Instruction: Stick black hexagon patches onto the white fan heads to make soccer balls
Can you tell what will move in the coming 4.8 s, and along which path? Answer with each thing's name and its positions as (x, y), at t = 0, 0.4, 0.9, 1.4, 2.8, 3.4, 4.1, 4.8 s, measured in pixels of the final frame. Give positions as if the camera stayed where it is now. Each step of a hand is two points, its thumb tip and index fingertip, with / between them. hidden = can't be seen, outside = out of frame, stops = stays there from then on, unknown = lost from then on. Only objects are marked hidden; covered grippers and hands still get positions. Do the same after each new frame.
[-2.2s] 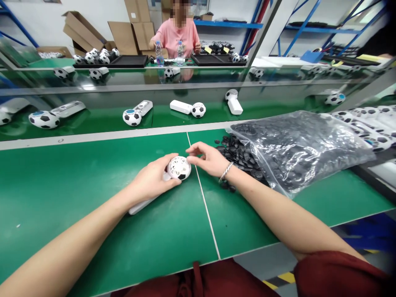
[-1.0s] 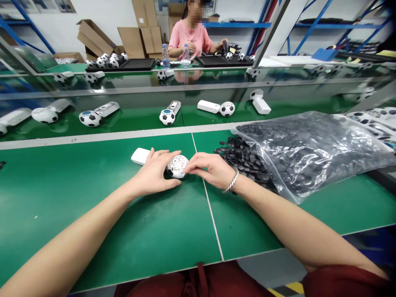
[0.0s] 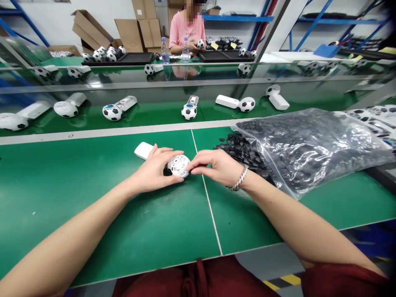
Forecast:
white handheld soccer-ball fan: (167, 161) (167, 162) (171, 161) (177, 161) (178, 156) (178, 160) (183, 162) (182, 163)
black hexagon patch: (187, 172) (180, 176) (182, 174) hidden hidden hidden hidden hidden
black hexagon patch: hidden hidden hidden hidden hidden hidden (216, 148) (187, 169)
left hand: (184, 180)/(183, 155) (188, 182)/(185, 155) (185, 177)/(185, 156) (186, 185)/(189, 160) (185, 179)/(187, 156) (188, 185)/(190, 166) (171, 180)/(181, 159) (173, 180)/(183, 159)
right hand: (192, 173)/(186, 173) (185, 174)/(184, 180) (181, 176)/(180, 158) (221, 139)/(220, 139) (182, 177)/(187, 165) (219, 149)/(219, 148) (221, 151)/(219, 149) (190, 169)/(189, 170)

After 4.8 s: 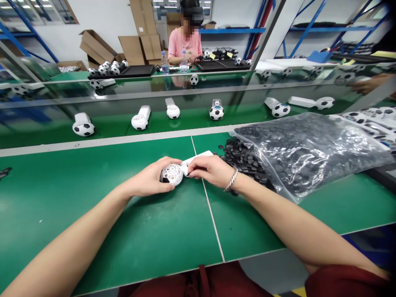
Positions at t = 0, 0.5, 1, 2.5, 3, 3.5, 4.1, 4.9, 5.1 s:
white handheld soccer-ball fan: (181, 169) (180, 169) (177, 168) (141, 110) stops
white handheld soccer-ball fan: (172, 108) (172, 108) (172, 108) (193, 119) (166, 166) (170, 172) (173, 171) stops
white handheld soccer-ball fan: (141, 119) (141, 119) (141, 119) (131, 146) (98, 167) stops
black hexagon patch: (187, 175) (179, 180) (177, 181) hidden hidden hidden hidden hidden hidden
black hexagon patch: hidden hidden hidden hidden hidden hidden (208, 158) (200, 164) (190, 174)
left hand: (174, 186)/(183, 165) (181, 183)/(184, 167) (177, 182)/(184, 166) (134, 166)/(138, 154) (176, 183)/(177, 157) (189, 176)/(175, 160) (184, 176)/(178, 154) (185, 178)/(181, 155) (187, 178)/(181, 155)
right hand: (190, 174)/(189, 175) (181, 181)/(182, 180) (178, 180)/(184, 177) (199, 140)/(195, 123) (201, 150)/(201, 147) (214, 155)/(212, 153) (209, 158)/(208, 159) (203, 165)/(199, 165) (194, 172)/(190, 175)

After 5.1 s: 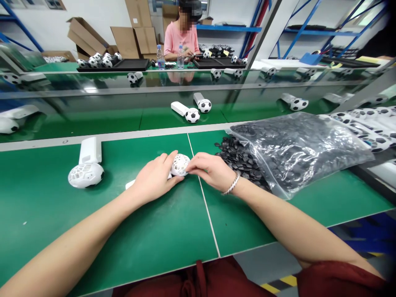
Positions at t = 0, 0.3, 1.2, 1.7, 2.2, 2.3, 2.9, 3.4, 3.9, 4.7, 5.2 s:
white handheld soccer-ball fan: (170, 170) (171, 170) (175, 172) (169, 164) (166, 163) (166, 163) (171, 164) (170, 164) (177, 163) (181, 165) (182, 165)
black hexagon patch: hidden hidden hidden (194, 163) (182, 173) (183, 173) hidden hidden hidden hidden hidden
black hexagon patch: hidden hidden hidden hidden hidden hidden hidden hidden (215, 153) (201, 153) (182, 182)
left hand: (183, 176)/(177, 152) (186, 176)/(179, 153) (173, 174)/(182, 156) (163, 168)/(180, 154) (185, 179)/(180, 155) (185, 177)/(181, 155) (184, 177)/(182, 157) (186, 178)/(184, 161) (185, 186)/(189, 164) (178, 188)/(187, 165) (180, 188)/(187, 163)
right hand: (190, 169)/(186, 172) (183, 174)/(181, 173) (217, 143)/(219, 143) (196, 162)/(194, 163) (185, 173)/(182, 173) (183, 173)/(183, 167) (186, 164)/(188, 158) (222, 156)/(221, 154) (218, 154)/(216, 152) (203, 153)/(200, 151) (186, 180)/(181, 182)

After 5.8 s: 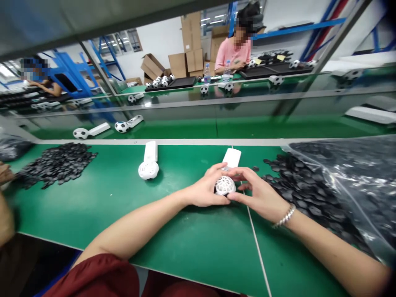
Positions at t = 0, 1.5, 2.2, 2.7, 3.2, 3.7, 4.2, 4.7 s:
white handheld soccer-ball fan: (228, 175) (391, 114) stops
white handheld soccer-ball fan: (149, 162) (177, 171) (217, 177) (218, 178) (217, 180) (212, 174) stops
black hexagon patch: hidden (255, 173) (237, 180) (227, 184) hidden hidden hidden hidden
black hexagon patch: hidden hidden hidden hidden hidden (241, 175) (237, 182) (229, 186)
left hand: (230, 205)/(236, 177) (177, 177)/(179, 172) (220, 185)/(221, 161) (228, 186)/(224, 164) (222, 187)/(223, 165) (207, 180)/(227, 168) (207, 178)/(226, 166) (232, 193)/(226, 167)
right hand: (228, 192)/(227, 175) (260, 175)/(256, 172) (240, 182)/(237, 183) (228, 183)/(228, 172) (238, 173)/(237, 169) (241, 179)/(239, 177) (241, 184)/(238, 184) (229, 187)/(231, 181)

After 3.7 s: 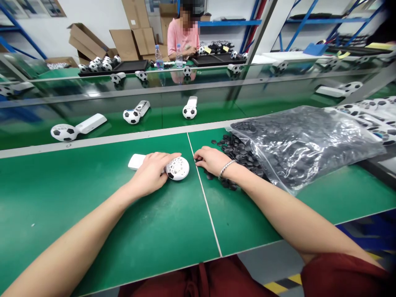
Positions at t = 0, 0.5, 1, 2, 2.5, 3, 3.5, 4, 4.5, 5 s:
white handheld soccer-ball fan: (165, 166) (164, 164) (163, 164) (170, 168) (174, 163) (176, 162) (176, 161) (179, 165) (175, 159) (178, 166)
black hexagon patch: (196, 160) (190, 168) (182, 174) hidden hidden hidden hidden hidden hidden hidden
black hexagon patch: hidden hidden hidden hidden (199, 154) (183, 179) (181, 177) hidden hidden hidden
left hand: (163, 172)/(180, 156) (163, 171)/(180, 155) (186, 180)/(180, 156) (187, 189)/(187, 163) (178, 185)/(185, 161) (187, 184)/(187, 165) (184, 181)/(186, 166) (187, 185)/(188, 169) (174, 178)/(175, 159) (169, 184)/(180, 163)
right hand: (196, 164)/(195, 162) (194, 169)/(190, 169) (183, 174)/(183, 168) (206, 151)/(206, 149) (200, 155)/(199, 155) (183, 181)/(186, 179) (182, 178)/(187, 174) (210, 143)/(208, 140) (218, 143)/(209, 142) (192, 165)/(186, 164)

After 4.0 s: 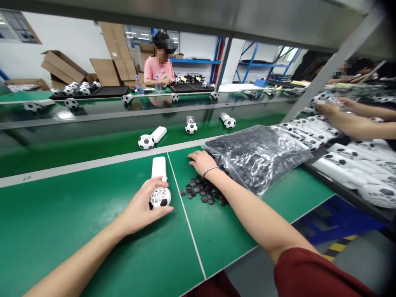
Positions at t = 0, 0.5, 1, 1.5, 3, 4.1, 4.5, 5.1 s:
white handheld soccer-ball fan: (159, 186) (149, 183) (149, 191) (149, 191) (146, 188) (99, 137) (113, 138) (113, 138)
black hexagon patch: hidden hidden (167, 183) (166, 190) (161, 197) hidden hidden hidden
left hand: (169, 205)/(169, 188) (156, 200)/(156, 180) (150, 207)/(161, 184) (151, 207)/(162, 185) (162, 203)/(162, 186) (143, 150)/(126, 136) (137, 148)/(126, 143) (136, 151)/(133, 155)
right hand: (190, 161)/(188, 158) (196, 161)/(189, 160) (172, 184)/(167, 184) (169, 191)/(164, 190) (160, 196)/(165, 195) (169, 192)/(170, 179) (179, 185)/(179, 175) (184, 178)/(183, 175)

